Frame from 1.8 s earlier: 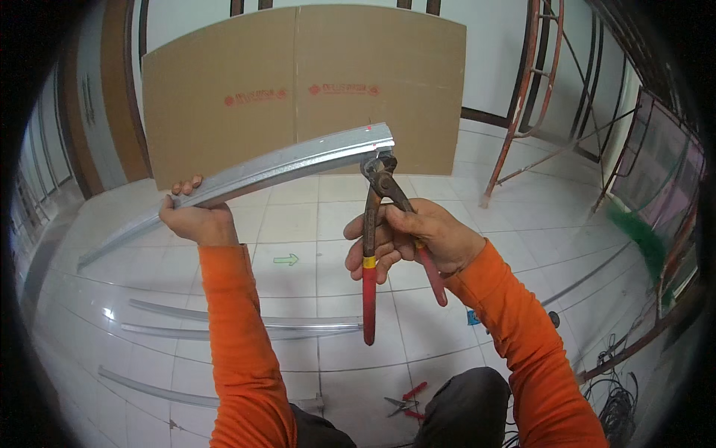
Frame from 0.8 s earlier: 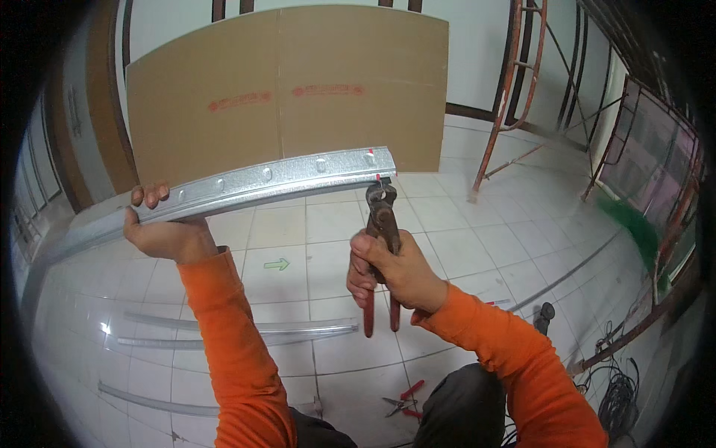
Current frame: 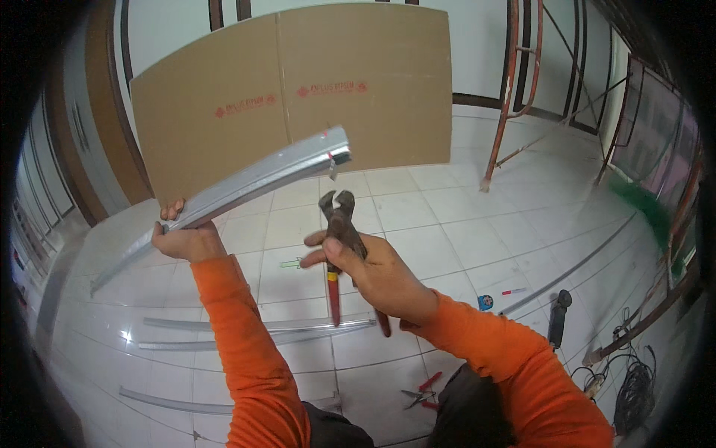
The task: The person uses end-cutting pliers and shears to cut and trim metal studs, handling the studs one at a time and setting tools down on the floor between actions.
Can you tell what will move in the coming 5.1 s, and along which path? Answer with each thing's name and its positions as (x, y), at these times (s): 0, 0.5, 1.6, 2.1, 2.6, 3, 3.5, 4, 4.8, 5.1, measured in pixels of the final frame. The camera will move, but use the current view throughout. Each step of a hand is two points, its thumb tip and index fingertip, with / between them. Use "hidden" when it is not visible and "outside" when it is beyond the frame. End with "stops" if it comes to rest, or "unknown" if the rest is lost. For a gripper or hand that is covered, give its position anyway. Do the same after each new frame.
red-handled end-cutting pliers: (346, 249) (320, 234) (320, 263) (331, 253) (338, 262) (333, 253) (344, 256) (356, 268) (364, 273) (362, 275)
silver metal stud: (205, 208) (212, 200) (197, 215) (195, 212) (185, 216) (178, 218) (184, 217) (177, 223) (193, 218) (193, 214)
left hand: (157, 222)/(164, 216) (167, 222)/(171, 220) (162, 221)/(164, 216) (150, 226)/(150, 215) (128, 230)/(132, 214) (127, 231)/(125, 218) (133, 226)/(132, 216) (126, 229)/(126, 217) (141, 214)/(140, 203) (140, 212)/(146, 199)
right hand: (328, 240)/(315, 250) (317, 215)/(288, 226) (296, 250)/(301, 273) (307, 236)/(320, 271) (319, 237)/(323, 266) (318, 229)/(295, 241) (334, 224)/(314, 256) (333, 259)/(349, 287) (351, 246)/(341, 280) (347, 256)/(335, 282)

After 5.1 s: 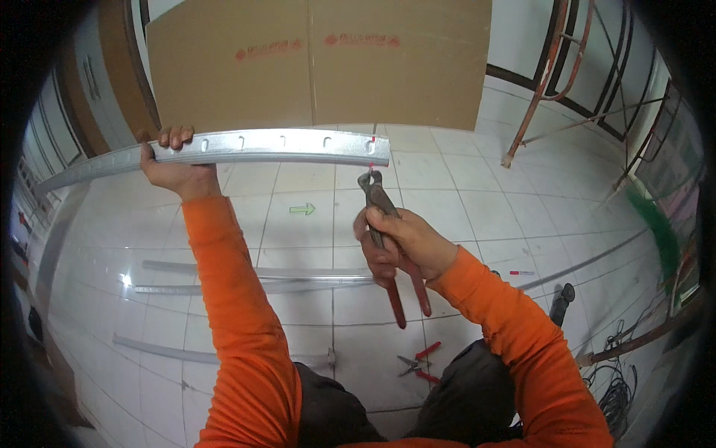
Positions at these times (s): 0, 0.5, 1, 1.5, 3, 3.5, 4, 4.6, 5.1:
red-handled end-cutting pliers: (385, 231) (433, 276) (437, 280) (443, 281) (432, 258) (423, 254) (421, 240) (425, 239) (404, 202)
silver metal stud: (201, 148) (244, 297) (262, 315) (213, 341) stops
silver metal stud: (264, 273) (264, 273) (264, 273) (264, 273) (227, 170) (209, 162) (216, 159) (224, 155) (222, 145)
left hand: (144, 149)/(152, 134) (199, 284)/(209, 283) (233, 329)/(243, 335) (264, 291)/(254, 302) (174, 154)/(195, 152) (140, 158)/(163, 151) (156, 157)/(178, 149) (174, 143)/(186, 150) (162, 144)/(170, 154)
right hand: (371, 207)/(353, 235) (422, 252)/(411, 265) (428, 280)/(422, 275) (436, 272)/(430, 273) (429, 258)/(412, 258) (419, 268)/(387, 262) (429, 261)/(375, 254) (403, 257)/(371, 252) (370, 209)/(364, 217)

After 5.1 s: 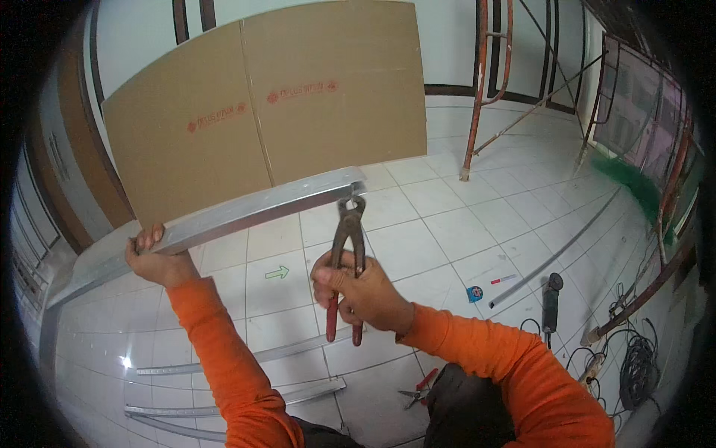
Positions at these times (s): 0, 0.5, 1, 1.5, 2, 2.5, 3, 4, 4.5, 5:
red-handled end-cutting pliers: (348, 258) (347, 258) (375, 277) (353, 289) (347, 288) (354, 279) (363, 288) (395, 252) (389, 246) (395, 249)
silver metal stud: (179, 235) (184, 236) (207, 269) (178, 262) (181, 258) (183, 257) (181, 253) (157, 240) (151, 241) (149, 239)
left hand: (129, 238)/(138, 248) (150, 248)/(163, 240) (173, 275)/(184, 266) (132, 261)/(147, 266) (134, 259)/(151, 265) (133, 260)/(151, 264) (124, 257)/(143, 262) (83, 239)/(106, 249) (80, 236)/(101, 245) (79, 236)/(100, 245)
right hand: (317, 272)/(315, 280) (336, 265)/(320, 260) (363, 279)/(352, 286) (350, 289)/(331, 302) (351, 288)/(315, 307) (364, 278)/(319, 303) (346, 303)/(332, 329) (380, 254)/(377, 256) (376, 247)/(372, 244) (384, 250)/(380, 257)

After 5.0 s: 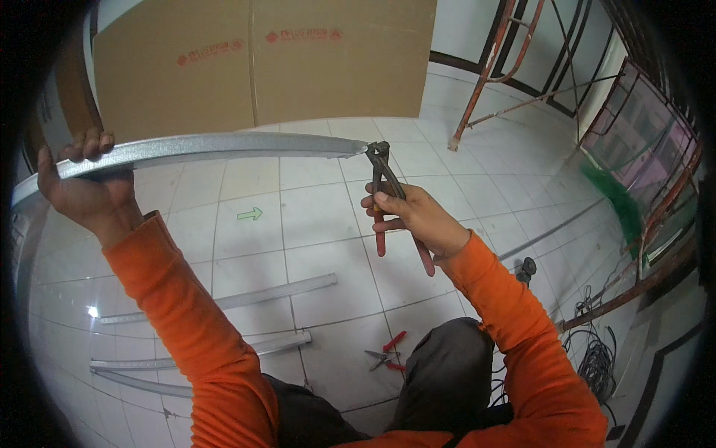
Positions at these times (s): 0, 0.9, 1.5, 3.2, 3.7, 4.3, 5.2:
red-handled end-cutting pliers: (390, 196) (396, 211) (386, 193) (350, 221) (326, 219) (341, 199) (355, 180)
silver metal stud: (123, 157) (200, 140) (286, 137) (144, 178) (135, 182) (133, 176) (132, 172)
left hand: (47, 153)/(69, 163) (78, 105)/(113, 69) outside/(272, 17) (97, 188)/(108, 185) (90, 203)/(96, 198) (84, 199)/(90, 195) (83, 192)/(88, 190)
right hand: (380, 194)/(372, 203) (380, 207)/(390, 217) (403, 209)/(409, 213) (375, 227)/(330, 214) (317, 217)/(288, 202) (350, 191)/(301, 200) (340, 142)/(317, 182)

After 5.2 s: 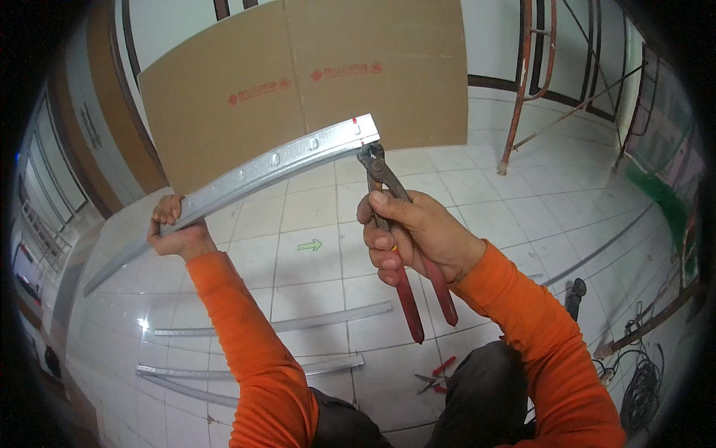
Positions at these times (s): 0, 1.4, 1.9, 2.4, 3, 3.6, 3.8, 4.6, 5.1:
red-handled end-cutting pliers: (394, 218) (374, 208) (384, 204) (398, 211) (361, 211) (369, 208) (369, 203) (389, 204) (366, 206)
silver metal stud: (198, 207) (220, 198) (222, 198) (215, 202) (215, 203) (224, 198) (222, 197) (216, 201) (207, 203)
left hand: (151, 221)/(155, 219) (179, 209)/(188, 207) (186, 206)/(193, 207) (174, 207)/(182, 210) (176, 211)/(184, 212) (187, 206)/(194, 208) (186, 207)/(192, 209) (178, 211)/(185, 214) (165, 217)/(175, 218)
right hand: (379, 188)/(363, 221) (360, 197)/(346, 202) (372, 200)/(349, 206) (373, 195)/(369, 224) (339, 198)/(331, 223) (365, 198)/(341, 208) (359, 200)/(339, 208) (362, 195)/(366, 221) (341, 184)/(345, 218)

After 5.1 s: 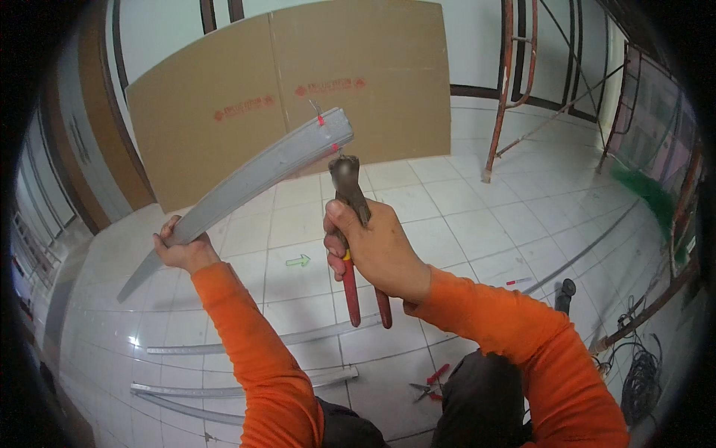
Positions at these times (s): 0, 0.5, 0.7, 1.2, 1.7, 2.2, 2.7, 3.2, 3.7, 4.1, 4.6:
red-handled end-cutting pliers: (354, 224) (350, 227) (346, 233) (373, 244) (374, 241) (428, 259) (454, 122) (412, 213) (354, 163) (406, 228) (402, 327)
silver metal stud: (197, 222) (196, 227) (196, 226) (191, 230) (195, 224) (191, 210) (193, 246) (297, 189) (336, 193) (273, 199) (199, 227)
left hand: (156, 236)/(166, 237) (159, 237)/(168, 236) (161, 235)/(169, 234) (148, 236)/(159, 239) (148, 231)/(161, 233) (164, 189)/(175, 185) (257, 174)/(241, 164) (293, 211)/(292, 193) (334, 184)/(342, 173) (263, 166)/(271, 173) (169, 198)/(168, 210)
right hand: (329, 203)/(334, 237) (327, 217)/(322, 225) (330, 215)/(319, 230) (347, 228)/(361, 258) (355, 216)/(350, 243) (412, 239)/(410, 246) (401, 122)/(393, 79) (407, 232)/(409, 209) (280, 102)/(293, 113) (381, 193)/(383, 207) (393, 336)/(382, 328)

